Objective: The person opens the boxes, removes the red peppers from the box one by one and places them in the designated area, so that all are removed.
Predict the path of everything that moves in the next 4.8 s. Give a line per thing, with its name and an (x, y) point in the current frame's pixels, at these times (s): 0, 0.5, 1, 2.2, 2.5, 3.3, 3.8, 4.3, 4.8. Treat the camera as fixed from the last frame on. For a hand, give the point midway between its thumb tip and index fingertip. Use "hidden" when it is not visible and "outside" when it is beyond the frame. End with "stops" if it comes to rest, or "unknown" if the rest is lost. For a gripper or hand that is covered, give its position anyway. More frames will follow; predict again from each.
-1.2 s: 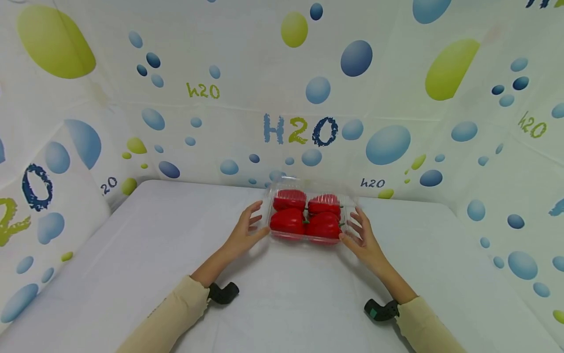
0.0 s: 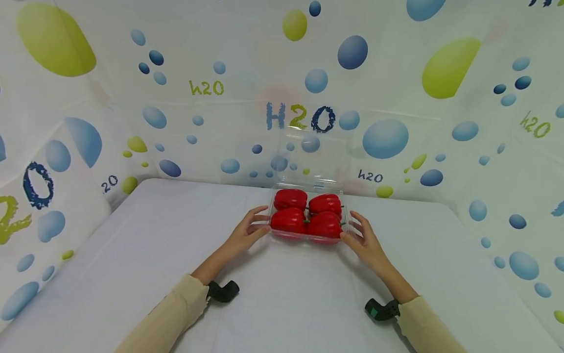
right hand: (339, 223) (340, 224) (336, 223) (328, 228) stops

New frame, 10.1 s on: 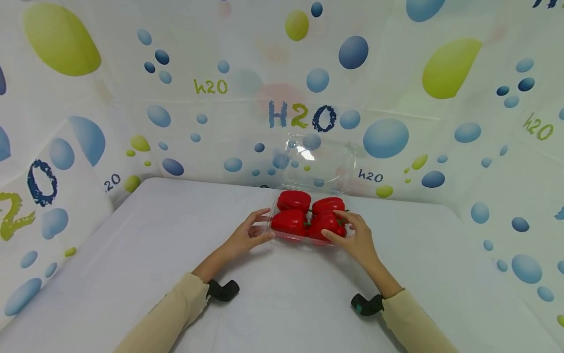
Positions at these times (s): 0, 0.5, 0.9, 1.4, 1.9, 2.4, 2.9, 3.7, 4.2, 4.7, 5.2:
right hand: (322, 221) (323, 221) (323, 221) (322, 222) (325, 219) (328, 217) (331, 214) (332, 213) (331, 214) (327, 217) (323, 219)

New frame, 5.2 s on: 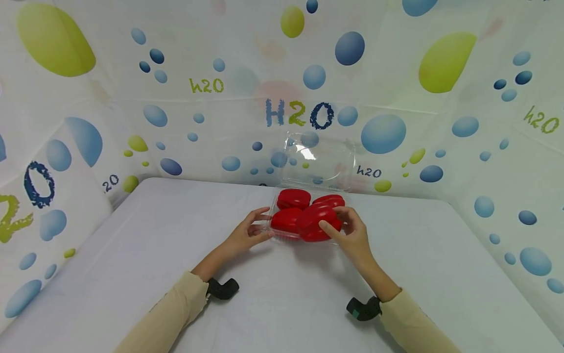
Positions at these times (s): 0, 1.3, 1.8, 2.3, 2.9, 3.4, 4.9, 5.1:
red bell pepper: (319, 224) (307, 225) (302, 230) (297, 234) (292, 240) (286, 249) (278, 264) (278, 265)
right hand: (321, 217) (315, 221) (310, 225) (305, 229) (301, 233) (294, 241) (284, 256) (283, 257)

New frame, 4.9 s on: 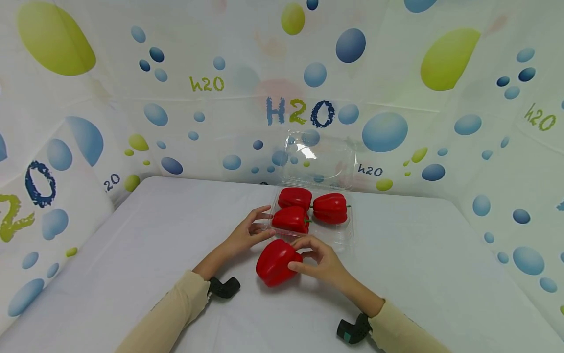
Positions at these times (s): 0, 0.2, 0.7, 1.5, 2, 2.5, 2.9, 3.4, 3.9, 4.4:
right hand: (285, 255) (284, 256) (284, 256) (283, 259) (287, 255) (290, 251) (295, 243) (301, 237) stops

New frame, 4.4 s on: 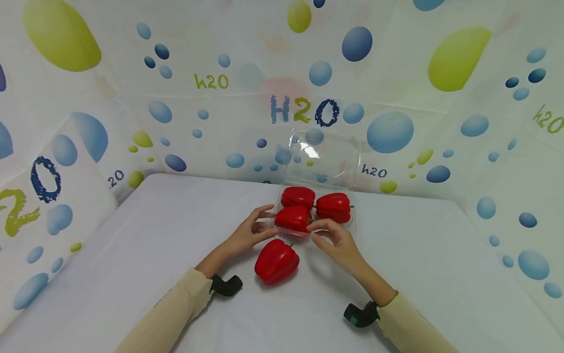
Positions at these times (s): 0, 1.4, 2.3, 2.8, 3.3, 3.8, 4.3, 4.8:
right hand: (304, 233) (298, 219) stops

